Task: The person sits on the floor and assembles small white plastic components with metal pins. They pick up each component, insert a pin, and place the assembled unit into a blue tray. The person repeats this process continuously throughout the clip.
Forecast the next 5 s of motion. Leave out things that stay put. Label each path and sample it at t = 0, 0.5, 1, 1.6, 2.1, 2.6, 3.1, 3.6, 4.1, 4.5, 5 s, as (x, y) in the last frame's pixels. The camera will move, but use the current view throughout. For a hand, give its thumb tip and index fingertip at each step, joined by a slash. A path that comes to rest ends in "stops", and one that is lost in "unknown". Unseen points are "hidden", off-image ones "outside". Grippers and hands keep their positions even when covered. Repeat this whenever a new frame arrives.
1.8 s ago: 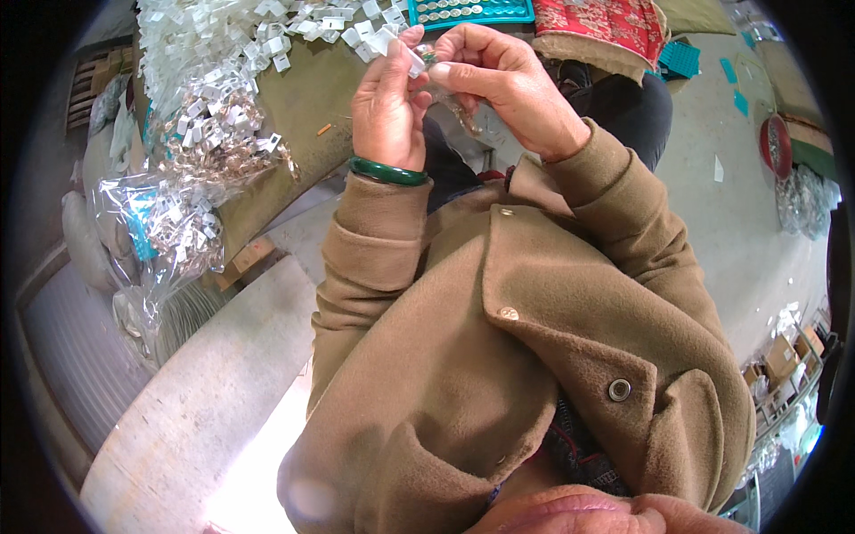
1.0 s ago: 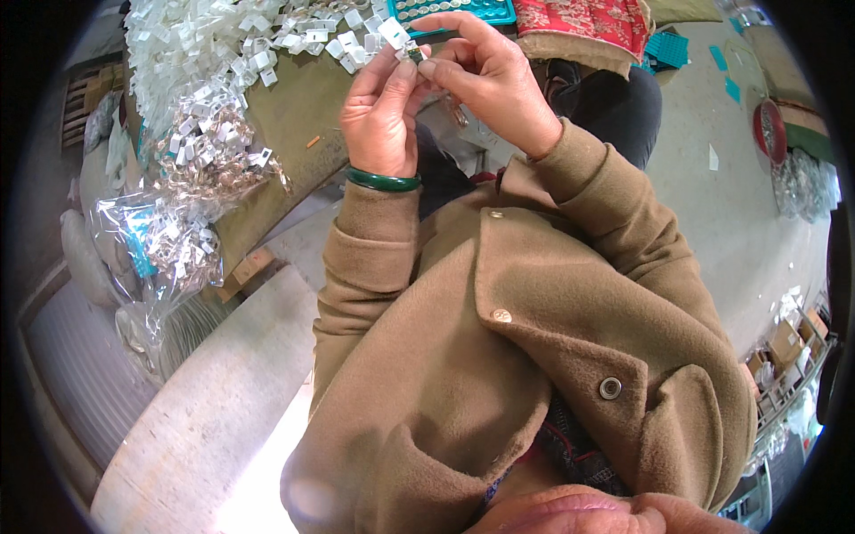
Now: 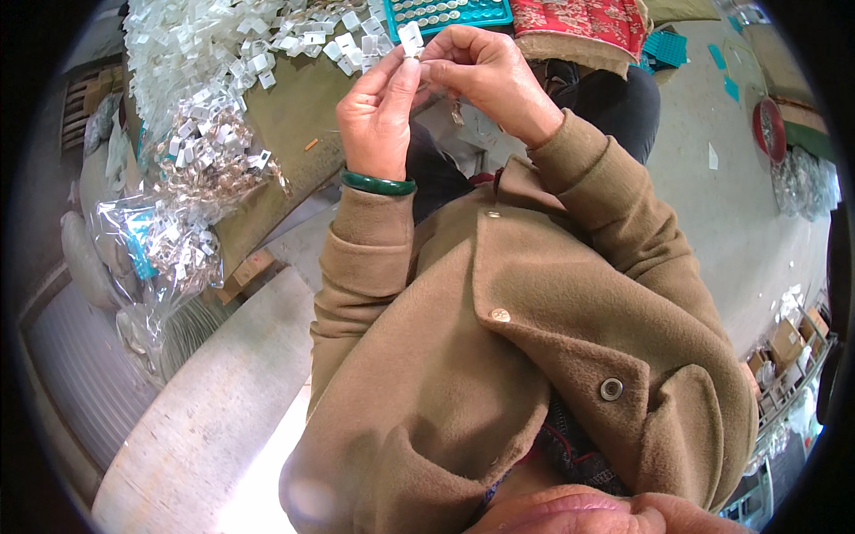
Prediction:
small white hinged plastic battery case: (412, 44) (390, 61) (389, 62) (426, 69) (417, 47) (417, 48) (415, 47) (422, 49) (404, 50) (409, 45) (419, 46)
coiled copper LED wire with small circuit board: (456, 109) (458, 96) (442, 95) (464, 107) (464, 92) (462, 90) (459, 93) (447, 107) (444, 108) (450, 93) (450, 86)
left hand: (409, 68)/(413, 49) (382, 66)/(393, 53) (371, 70)/(392, 55) (432, 81)/(437, 73) (413, 65)/(425, 56) (410, 68)/(421, 57) (411, 68)/(420, 57) (424, 75)/(422, 59) (399, 67)/(411, 64) (411, 65)/(418, 55) (422, 69)/(418, 51)
right hand: (423, 71)/(422, 65) (433, 71)/(431, 63) (433, 72)/(438, 61) (460, 13)/(464, 11) (459, 20)/(448, 17) (459, 12)/(459, 18) (452, 30)/(462, 27) (438, 69)/(434, 62) (437, 19)/(442, 12) (424, 44)/(423, 30) (436, 60)/(433, 50)

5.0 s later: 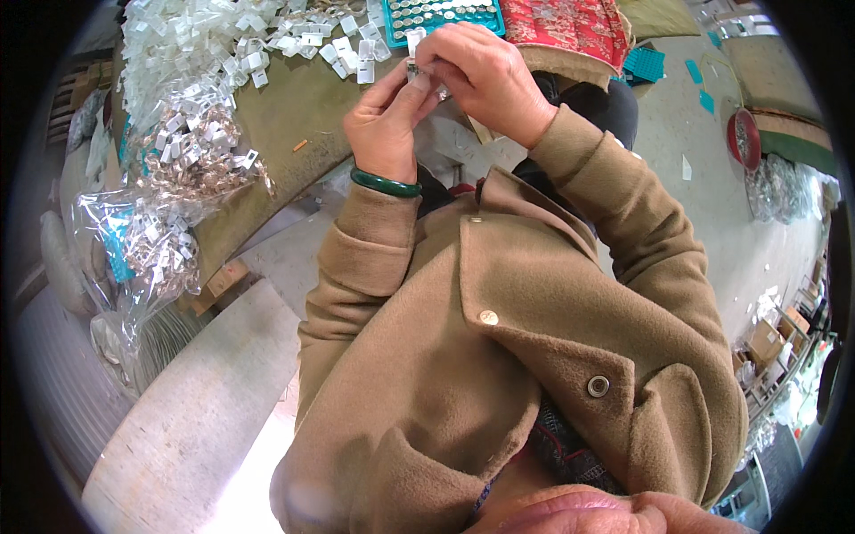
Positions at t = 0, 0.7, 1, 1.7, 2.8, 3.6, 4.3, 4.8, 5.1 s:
small white hinged plastic battery case: (415, 53) (433, 64) (438, 71) (473, 87) (480, 59) (457, 65) (466, 70) (396, 73) hidden
coiled copper LED wire with small circuit board: (442, 93) (459, 110) (460, 113) hidden (478, 120) (456, 121) (440, 116) (427, 112) (408, 122)
left hand: (417, 75)/(414, 58) (410, 79)/(423, 65) (415, 76)/(426, 68) (452, 80)/(469, 83) (455, 53)/(487, 56) (443, 59)/(459, 69) (462, 68)/(463, 75) (388, 52)/(404, 53) (369, 56)/(384, 58)
right hand: (432, 66)/(431, 56) (428, 57)/(418, 66) (437, 62)/(415, 61) (479, 99)/(475, 72) (533, 35)/(519, 26) (480, 66)/(479, 57) (484, 65)/(485, 62) outside outside

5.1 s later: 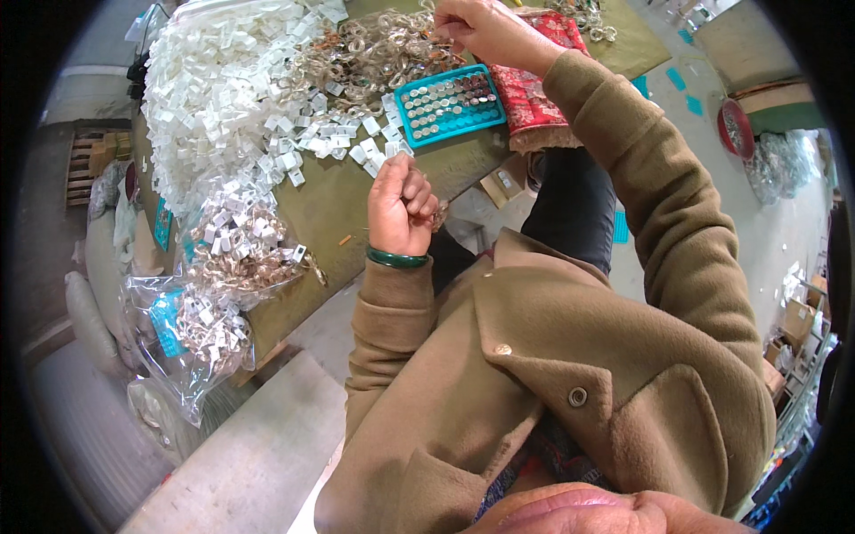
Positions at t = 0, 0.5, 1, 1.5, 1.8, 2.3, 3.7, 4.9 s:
coiled copper LED wire with small circuit board: (438, 215) (422, 203) (391, 254) (430, 234) hidden hidden hidden hidden
coiled copper LED wire with small circuit board: (448, 44) (440, 80) (431, 125) (421, 180) (449, 190) hidden (421, 220) (381, 213)
left hand: (396, 159)/(409, 159) (352, 159)/(370, 146) (345, 216)/(369, 214) (409, 189)/(412, 190) (421, 154)/(420, 152) (448, 133)/(444, 130) (314, 165)/(312, 167) (331, 183)/(326, 170)
right hand: (445, 34)/(446, 31) (377, 142)/(369, 139) (373, 170)/(351, 168) (438, 174)/(415, 162) (440, 134)/(440, 128) (453, 122)/(455, 117) (391, 185)/(397, 181) (350, 167)/(352, 170)

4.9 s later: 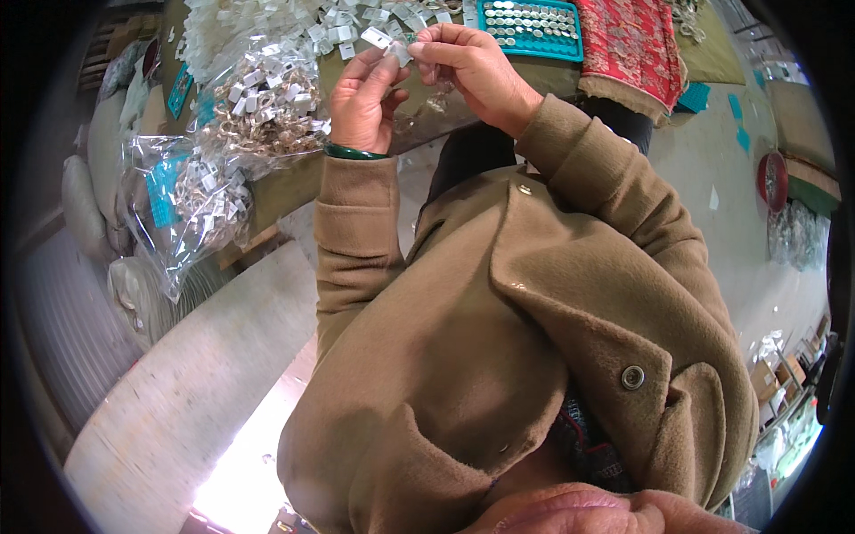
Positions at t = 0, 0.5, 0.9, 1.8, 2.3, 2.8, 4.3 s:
small white hinged plastic battery case: hidden hidden hidden (432, 96) (471, 101) (471, 101) (465, 107)
small white hinged plastic battery case: (386, 45) (413, 28) (428, 28) (454, 52) (480, 57) (484, 56) (477, 59)
coiled copper LED wire with small circuit board: (436, 101) (452, 107) (467, 105) (489, 100) (515, 99) (515, 102) (504, 111)
left hand: (389, 60)/(386, 47) (411, 51)/(405, 33) (429, 50)/(424, 37) (433, 51)/(449, 49) (479, 70)/(482, 63) (482, 70)/(485, 62) (470, 69)/(476, 70)
right hand: (417, 47)/(418, 52) (431, 53)/(430, 55) (438, 53)/(437, 51) (485, 64)/(488, 58) (552, 34)/(551, 25) (529, 36)/(532, 26) (509, 41)/(508, 32)

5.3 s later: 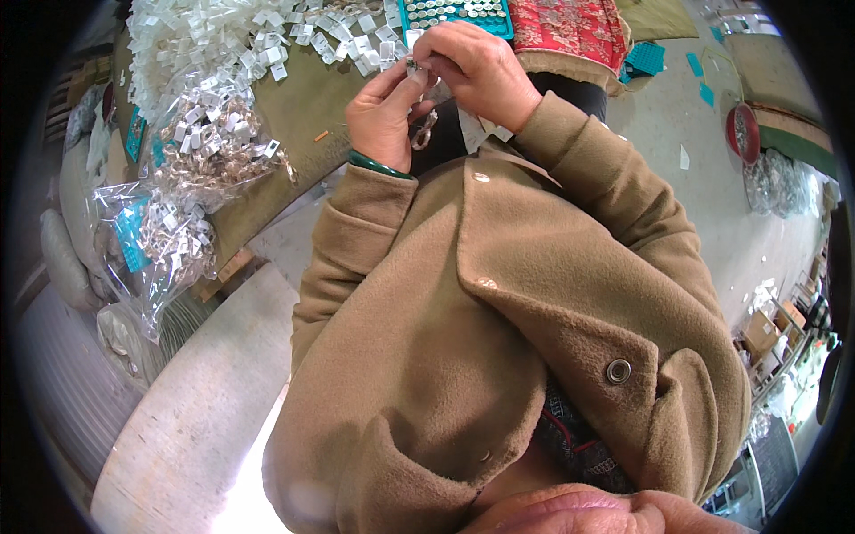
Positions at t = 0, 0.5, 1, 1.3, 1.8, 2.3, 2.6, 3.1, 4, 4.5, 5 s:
small white hinged plastic battery case: (408, 108) (413, 109) (422, 113) (434, 112) (454, 110) (460, 106) (458, 99) (439, 100) hidden hidden hidden
coiled copper LED wire with small circuit board: (422, 136) (433, 140) (458, 154) (469, 140) (474, 139) (478, 139) (477, 143) (466, 141) (445, 140) hidden hidden
small white hinged plastic battery case: (414, 56) (421, 42) (438, 58) (435, 55) (475, 71) (484, 65) (480, 58) (458, 48) (443, 61) (437, 93) (312, 88)
coiled copper LED wire with small circuit board: (433, 113) (448, 106) (464, 99) (459, 103) (506, 87) (478, 119) (485, 113) (465, 113) (430, 115) (421, 146) (347, 115)
left hand: (417, 71)/(415, 59) (413, 68)/(422, 59) (414, 65)/(423, 59) (411, 54)/(437, 54) (460, 67)/(474, 67) (477, 62)/(494, 66) (458, 50)/(488, 56) (434, 45)/(454, 48) (428, 66)/(441, 61) (428, 82)/(436, 92) (303, 69)/(321, 73)
right hand: (428, 62)/(426, 50) (420, 49)/(419, 60) (437, 44)/(416, 46) (443, 70)/(424, 44) (499, 79)/(494, 47) (533, 22)/(543, 18) (538, 20)/(531, 17) (475, 39)/(467, 32) (456, 56)/(453, 55) (448, 93)/(447, 88) (397, 55)/(387, 42)

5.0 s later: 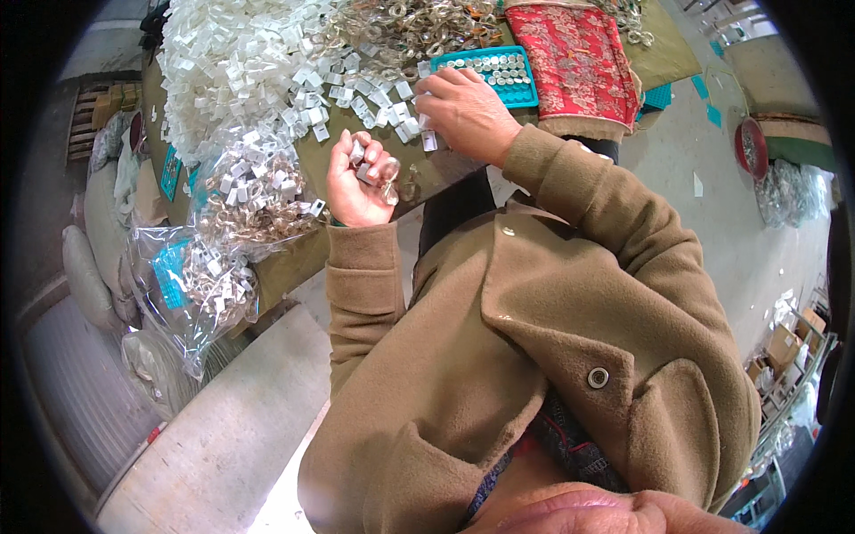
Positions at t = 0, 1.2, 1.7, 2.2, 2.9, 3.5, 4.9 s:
small white hinged plastic battery case: hidden (374, 116) (348, 128) (338, 140) (369, 128) (382, 139) (415, 132)
coiled copper LED wire with small circuit board: hidden hidden (400, 60) (450, 137) (404, 124) (433, 155) (457, 143)
left hand: (347, 134)/(364, 139) (364, 109)/(380, 108) (356, 112)/(369, 117) (353, 123)/(361, 117) (389, 123)/(391, 105) (414, 132)/(412, 132) (444, 132)/(447, 121)
right hand: (432, 121)/(423, 108) (405, 27)/(416, 28) (399, 52)/(404, 50) (429, 90)/(431, 82) (415, 122)/(405, 108) (433, 126)/(421, 113) (471, 99)/(467, 96)

